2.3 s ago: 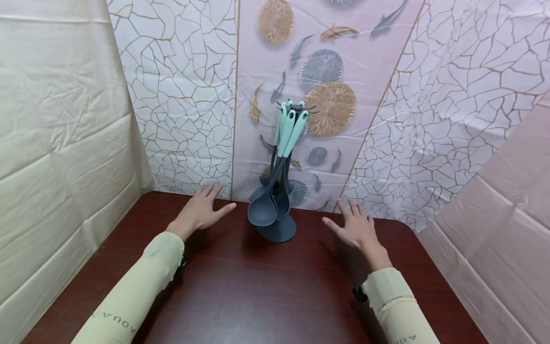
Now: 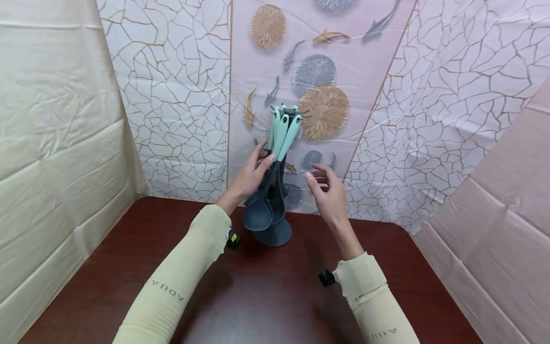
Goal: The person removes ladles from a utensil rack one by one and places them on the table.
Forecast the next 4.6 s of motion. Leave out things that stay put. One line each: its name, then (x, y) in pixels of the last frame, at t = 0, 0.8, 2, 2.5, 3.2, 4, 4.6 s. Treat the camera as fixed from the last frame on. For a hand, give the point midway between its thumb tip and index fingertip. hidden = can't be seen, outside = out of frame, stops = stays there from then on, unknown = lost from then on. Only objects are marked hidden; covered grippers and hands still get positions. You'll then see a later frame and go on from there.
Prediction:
gray ladle with mint handle: (277, 165) (277, 165) (279, 165) (279, 166) (283, 166) (286, 165) (299, 172)
left hand: (275, 147) (282, 157) stops
right hand: (314, 169) (294, 155) (287, 154) (286, 155) (290, 153) (294, 150) (306, 155)

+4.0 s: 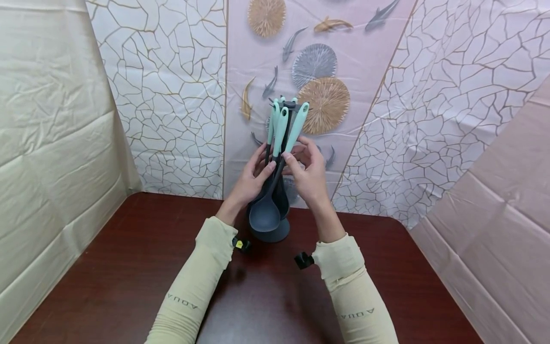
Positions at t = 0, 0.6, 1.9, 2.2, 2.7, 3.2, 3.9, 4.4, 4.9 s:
gray ladle with mint handle: (284, 160) (299, 167) (327, 183) (329, 184) (339, 185) (355, 185) (374, 191) (378, 203) (384, 213)
right hand: (293, 144) (306, 150) (335, 169) (338, 170) (349, 171) (364, 170) (380, 174) (381, 183) (385, 192)

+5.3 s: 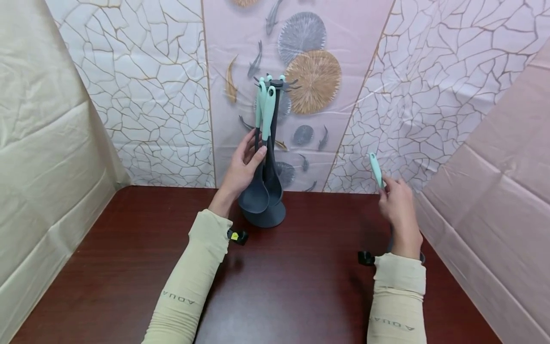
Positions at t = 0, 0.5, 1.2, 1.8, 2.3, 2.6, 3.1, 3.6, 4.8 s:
gray ladle with mint handle: (385, 203) (385, 207) (382, 217) (381, 219) (384, 225) (385, 229) (388, 238) (393, 248) (396, 257)
right hand: (386, 181) (386, 187) (386, 199) (384, 195) (387, 203) (388, 205) (392, 215) (395, 221) (397, 230)

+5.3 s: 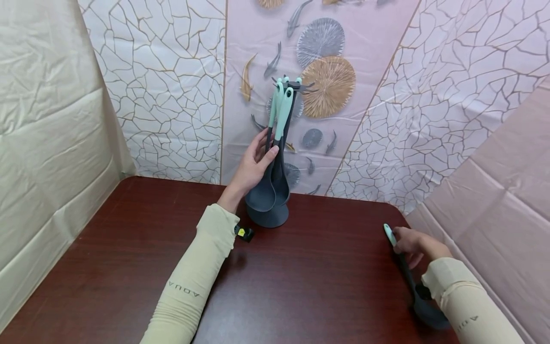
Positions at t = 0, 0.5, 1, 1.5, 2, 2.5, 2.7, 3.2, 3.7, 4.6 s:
right hand: (398, 239) (393, 229) (381, 217) (372, 206) (359, 199) (354, 191) (353, 186) (344, 176) (335, 166) (315, 146)

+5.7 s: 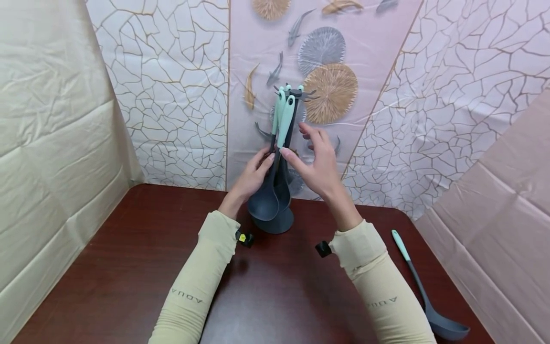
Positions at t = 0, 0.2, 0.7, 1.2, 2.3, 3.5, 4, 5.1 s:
right hand: (297, 135) (295, 130) (292, 123) (289, 125) (289, 126) (287, 125) (285, 127) (290, 128)

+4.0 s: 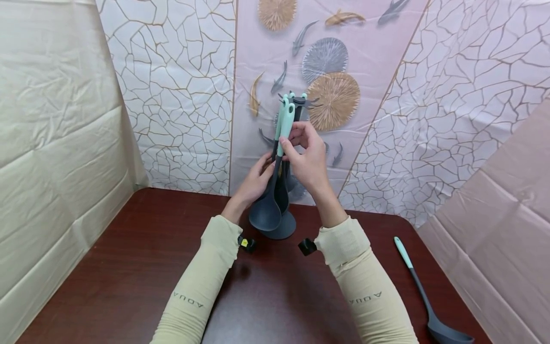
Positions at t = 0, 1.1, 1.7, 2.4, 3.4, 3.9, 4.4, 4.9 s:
gray ladle with mint handle: (278, 161) (282, 164) (283, 165) (288, 169) (297, 173) (297, 178) (304, 179) (309, 179)
right hand: (289, 133) (293, 135) (296, 136) (299, 137) (304, 140) (305, 145) (310, 148) (316, 149)

